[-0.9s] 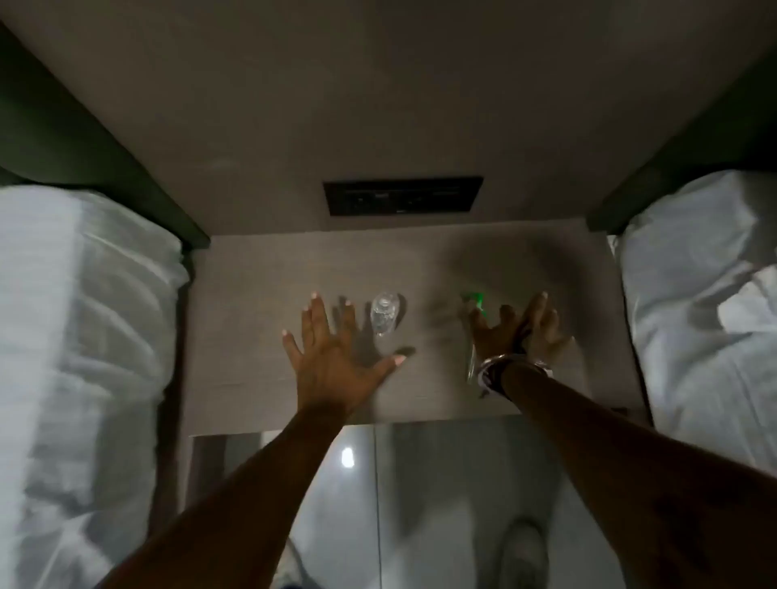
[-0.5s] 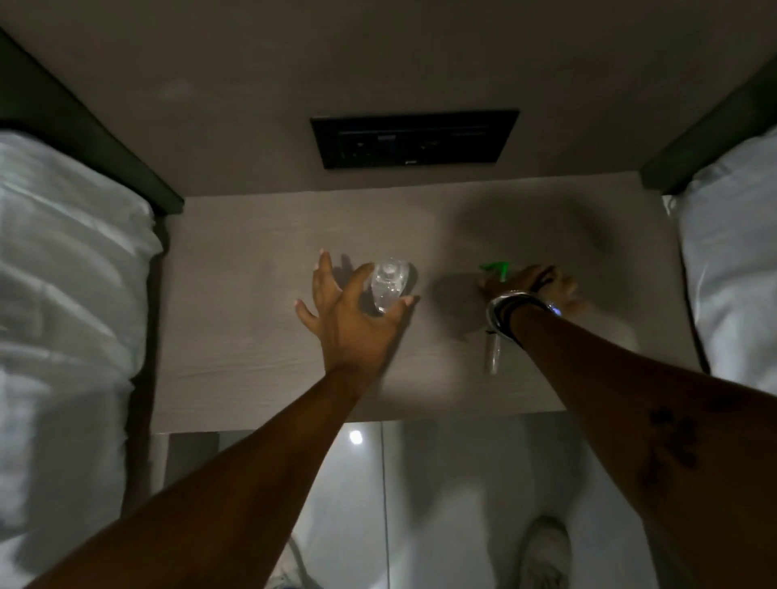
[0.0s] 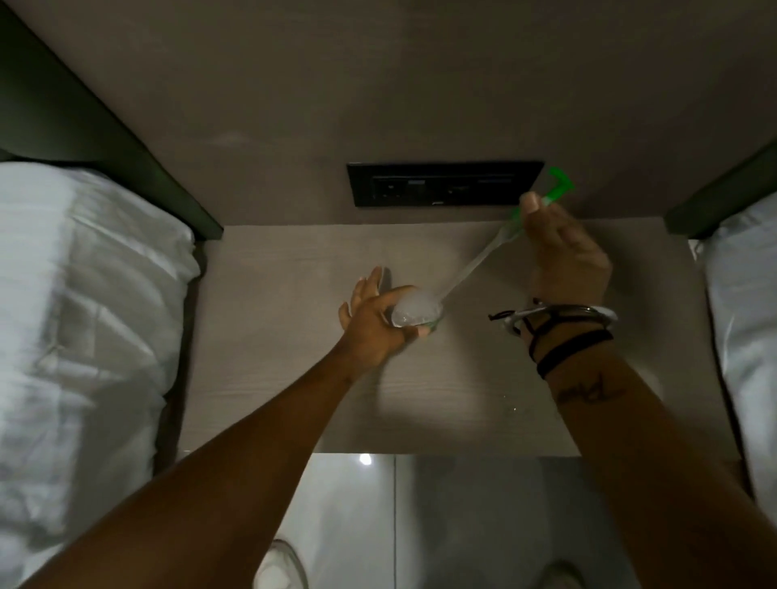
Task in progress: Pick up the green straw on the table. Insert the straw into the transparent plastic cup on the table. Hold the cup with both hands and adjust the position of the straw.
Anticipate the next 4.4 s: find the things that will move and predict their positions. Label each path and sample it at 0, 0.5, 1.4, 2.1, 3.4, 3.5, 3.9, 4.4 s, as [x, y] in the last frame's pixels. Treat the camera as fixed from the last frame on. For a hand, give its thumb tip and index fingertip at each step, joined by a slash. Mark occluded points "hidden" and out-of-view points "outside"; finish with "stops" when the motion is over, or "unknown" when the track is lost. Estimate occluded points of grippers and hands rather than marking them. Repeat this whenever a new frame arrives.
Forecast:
green pump top with clear straw tube: [524, 215] [446, 246] [416, 322] [433, 311] [438, 322] [436, 319] [434, 316] [439, 313]
small transparent plastic bottle: [416, 310] [418, 318] [410, 335] [423, 334] stops
left hand: [429, 331]/[421, 289] [431, 336]/[423, 293] [424, 355]/[396, 293] [430, 353]/[422, 309] stops
right hand: [521, 204]/[531, 205] [435, 251]/[440, 240] [410, 338]/[430, 317] [413, 341]/[435, 305] [431, 341]/[422, 323] [424, 339]/[422, 324] [430, 341]/[441, 317] [428, 339]/[439, 313]

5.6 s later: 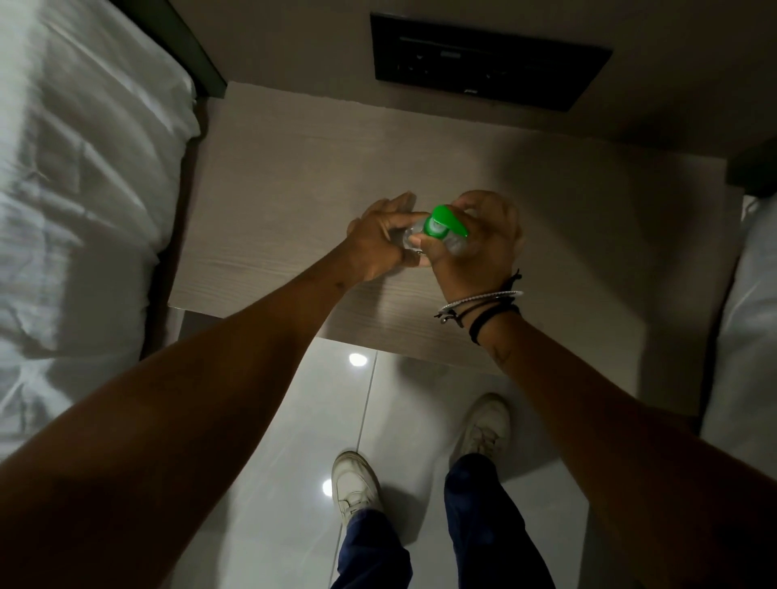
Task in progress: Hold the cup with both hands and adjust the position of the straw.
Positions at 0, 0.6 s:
right hand: [412, 240]/[438, 223] [430, 212]/[466, 223]

